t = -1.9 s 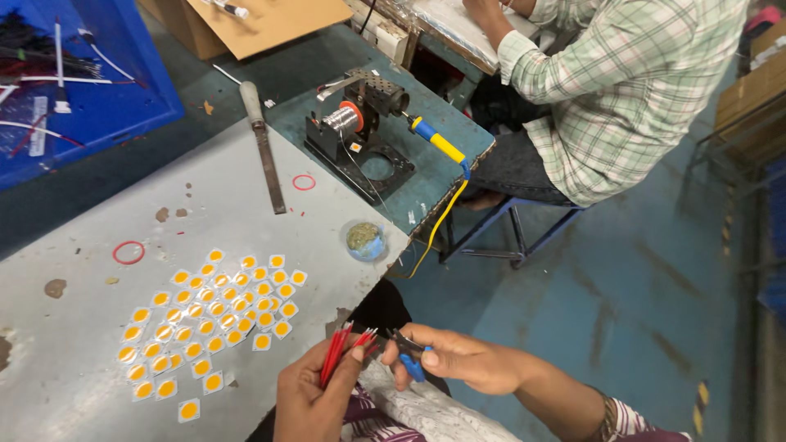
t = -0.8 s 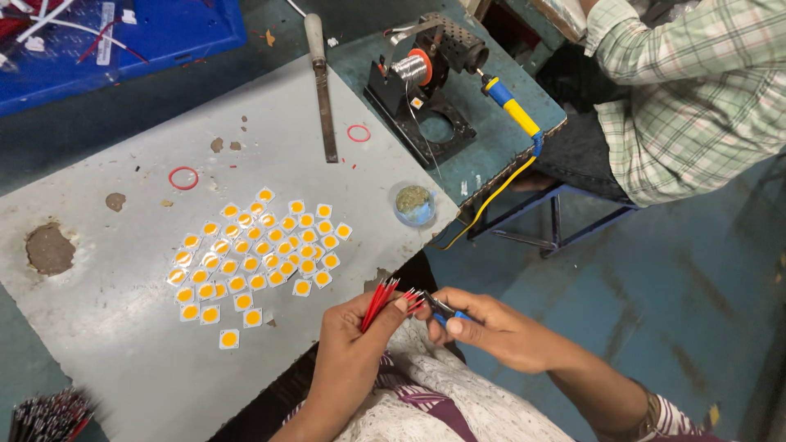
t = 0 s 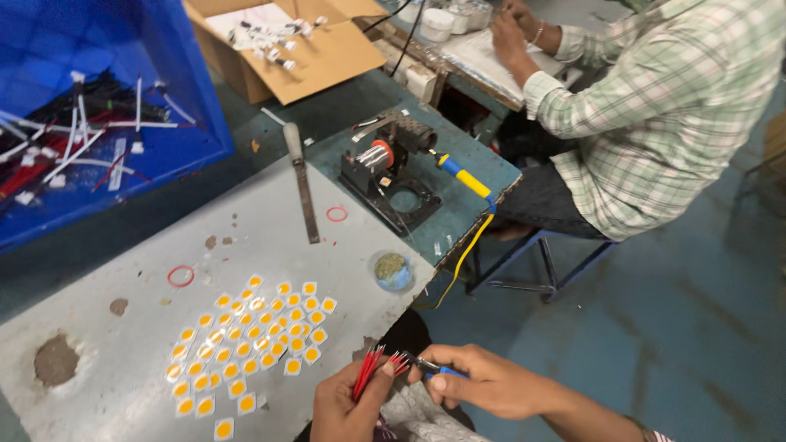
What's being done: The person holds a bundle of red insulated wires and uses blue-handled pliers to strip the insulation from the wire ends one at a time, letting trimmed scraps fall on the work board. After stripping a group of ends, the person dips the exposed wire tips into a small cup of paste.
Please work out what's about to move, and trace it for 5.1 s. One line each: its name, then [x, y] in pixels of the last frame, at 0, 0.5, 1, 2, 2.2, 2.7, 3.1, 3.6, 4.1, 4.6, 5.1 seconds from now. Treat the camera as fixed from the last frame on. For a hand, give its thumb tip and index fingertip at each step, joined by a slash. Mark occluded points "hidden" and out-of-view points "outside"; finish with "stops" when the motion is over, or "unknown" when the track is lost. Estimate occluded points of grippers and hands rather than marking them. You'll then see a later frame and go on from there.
bundle of red wires: [367, 371] [358, 381] [371, 397] [386, 424] [386, 421] [383, 420] [386, 421] [384, 417] [387, 420] [394, 428] [393, 427]
blue-handled pliers: [440, 370] [441, 362] [439, 373] [450, 387] [449, 407] [445, 391] [443, 387] [444, 388] [440, 389] [446, 388] [454, 423]
left hand: [386, 370]/[395, 368] [378, 377]/[380, 367] [398, 388]/[403, 380] [402, 419]/[401, 404] [404, 418]/[403, 403] [400, 417]/[401, 401] [403, 413]/[402, 401] [401, 414]/[402, 405] [401, 415]/[404, 417] [409, 426]/[410, 421] [407, 424]/[409, 418]
right hand: [433, 381]/[415, 383] [417, 382]/[417, 349] [414, 393]/[422, 362] [424, 400]/[430, 383] [419, 404]/[425, 394] [414, 403]/[419, 384] [418, 412]/[422, 386] [416, 415]/[422, 385] [414, 413]/[418, 387] [420, 409]/[427, 385] [422, 419]/[426, 404]

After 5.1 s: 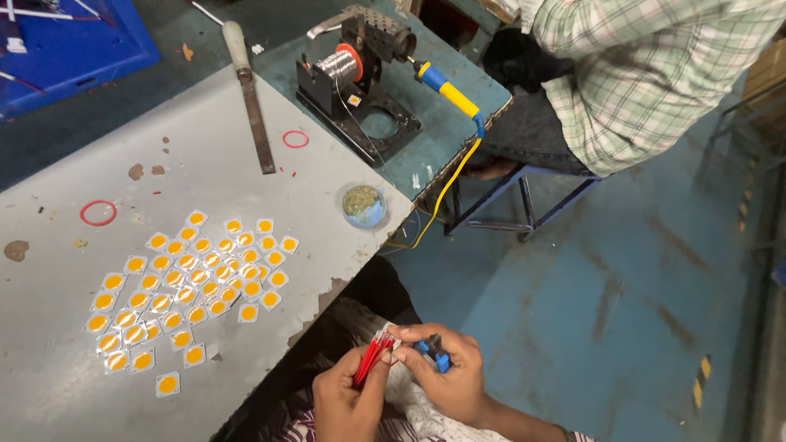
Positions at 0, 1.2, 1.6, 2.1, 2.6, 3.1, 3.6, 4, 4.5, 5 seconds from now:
bundle of red wires: [370, 360] [376, 358] [377, 358] [378, 357] [383, 357] [373, 352] [352, 356] [344, 368] [327, 403] [335, 403]
blue-handled pliers: [434, 352] [442, 358] [440, 354] [448, 352] [450, 352] [438, 357] [613, 224] [482, 296] [337, 253] [408, 349]
left hand: [384, 356]/[387, 350] [391, 355]/[396, 358] [397, 353]/[407, 363] [399, 350]/[411, 363] [404, 352]/[414, 367] [396, 347]/[400, 341] [379, 343]/[381, 339] [371, 348]/[371, 344] [358, 396]/[360, 387] [361, 397]/[367, 391]
right hand: [400, 350]/[405, 336] [439, 357]/[422, 369] [433, 362]/[428, 373] [432, 375]/[431, 362] [435, 378]/[438, 364] [421, 378]/[429, 362] [580, 201]/[576, 197] [442, 287]/[445, 268] [315, 274]/[296, 213] [401, 371]/[377, 324]

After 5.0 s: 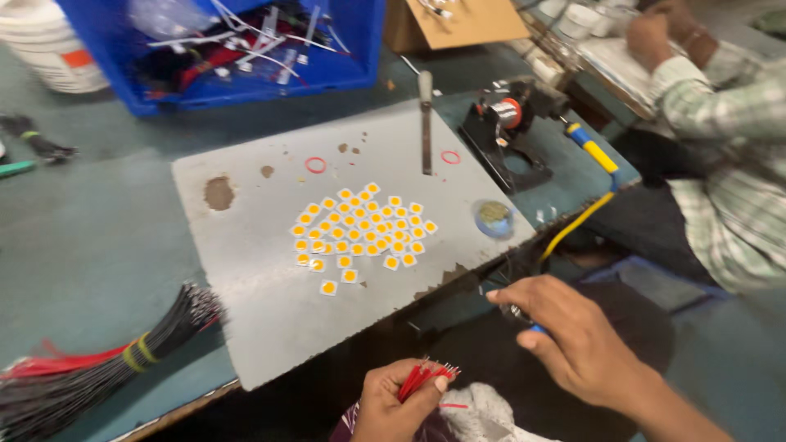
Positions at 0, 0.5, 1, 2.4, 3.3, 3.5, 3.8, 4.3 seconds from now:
bundle of red wires: [418, 379] [427, 345] [454, 347] [459, 349] [463, 346] [464, 345] [463, 343] [470, 336]
blue-handled pliers: [526, 320] [502, 344] [518, 360] [517, 362] [521, 360] [522, 360] [522, 362] [536, 322]
left hand: [443, 382]/[448, 381] [447, 347]/[452, 345] [468, 349]/[474, 350] [476, 350]/[482, 353] [479, 347]/[483, 345] [479, 346]/[484, 347] [480, 345]/[484, 348] [487, 339]/[491, 345]
right hand: [516, 335]/[500, 294] [509, 350]/[483, 344] [505, 367]/[488, 367] [502, 379]/[498, 376] [506, 378]/[495, 370] [506, 377]/[495, 369] [509, 380]/[496, 370] [508, 337]/[514, 325]

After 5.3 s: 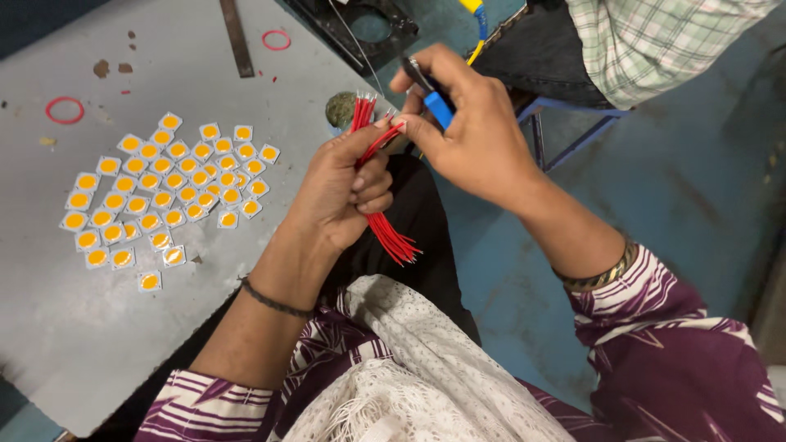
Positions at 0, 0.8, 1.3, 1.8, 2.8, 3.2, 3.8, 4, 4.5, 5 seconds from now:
bundle of red wires: [366, 145] [359, 149] [359, 148] [363, 151] [365, 197] [353, 187] [346, 177] [340, 166] [370, 188] [340, 197]
blue-handled pliers: [431, 97] [413, 78] [413, 81] [416, 86] [520, 60] [485, 236] [445, 289] [457, 285] [456, 183] [423, 183]
single red wire: hidden hidden hidden hidden [421, 116] [409, 211] [395, 264] [375, 263] stops
left hand: [378, 122]/[379, 141] [367, 126]/[364, 148] [367, 128]/[368, 145] [371, 131]/[381, 146] [378, 179]/[377, 196] [339, 151]/[360, 172] [335, 143]/[353, 174] [345, 147]/[358, 176] [382, 180]/[375, 204] [359, 198]/[364, 202]
right hand: [398, 117]/[405, 83] [393, 104]/[387, 77] [392, 105]/[382, 72] [396, 112]/[390, 80] [476, 62]/[491, 51] [452, 265]/[457, 263] [422, 293]/[429, 286] [421, 281]/[434, 268] [412, 205]/[435, 179] [382, 200]/[403, 183]

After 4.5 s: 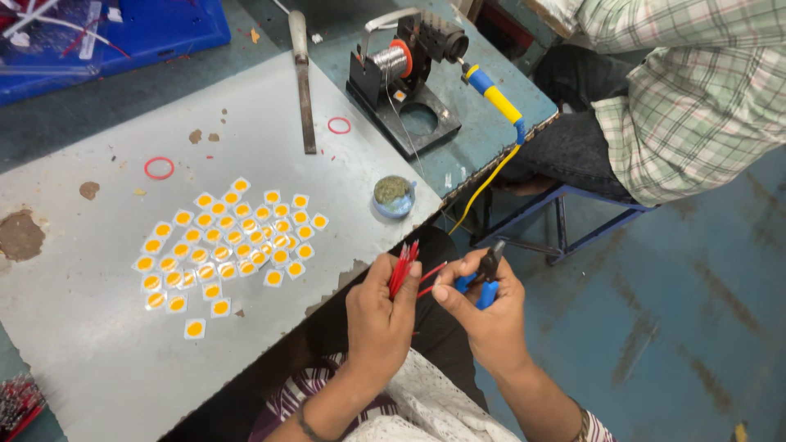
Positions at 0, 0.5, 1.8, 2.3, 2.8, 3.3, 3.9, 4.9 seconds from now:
bundle of red wires: [402, 273] [371, 273] [292, 359] [177, 436] [277, 350] [216, 365] [266, 346] [213, 365]
blue-handled pliers: [484, 277] [452, 272] [351, 327] [111, 415] [278, 300] [298, 234] [338, 343] [377, 172]
left hand: [415, 267]/[405, 287] [389, 277]/[392, 281] [311, 356]/[310, 354] [206, 428]/[205, 417] [319, 357]/[314, 348] [258, 355]/[250, 349] [299, 339]/[303, 329] [248, 354]/[251, 347]
right hand: [439, 292]/[464, 271] [411, 283]/[433, 270] [321, 353]/[331, 332] [114, 419]/[106, 401] [291, 313]/[257, 279] [271, 265]/[260, 221] [345, 363]/[314, 347] [332, 205]/[335, 165]

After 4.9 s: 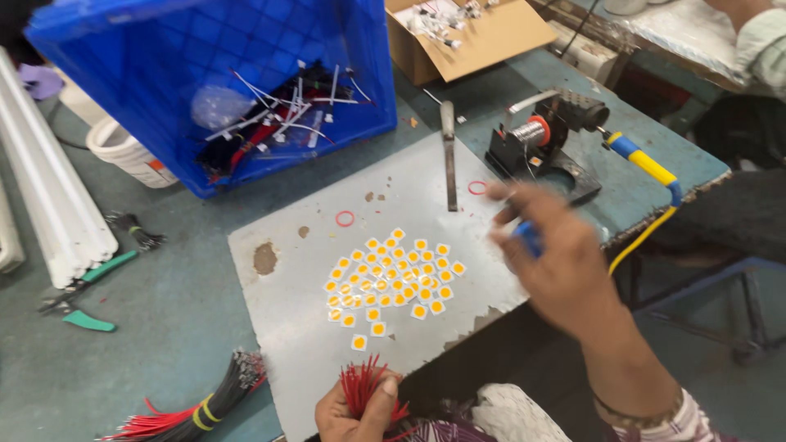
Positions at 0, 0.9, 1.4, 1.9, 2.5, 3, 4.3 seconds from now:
bundle of red wires: [360, 387] [407, 371] [431, 364] [443, 359] [447, 357] [450, 357] [453, 363]
blue-handled pliers: [524, 230] [472, 377] [494, 379] [502, 374] [503, 375] [506, 375] [595, 332]
left hand: [387, 384]/[389, 379] [434, 369]/[440, 364] [460, 364]/[468, 362] [465, 361]/[472, 360] [468, 357]/[466, 367] [471, 356]/[471, 362] [471, 373]/[472, 360]
right hand: [483, 256]/[486, 223] [473, 397]/[440, 372] [498, 401]/[462, 375] [487, 411]/[472, 365] [487, 407]/[476, 376] [485, 407]/[481, 375] [570, 334]/[564, 321]

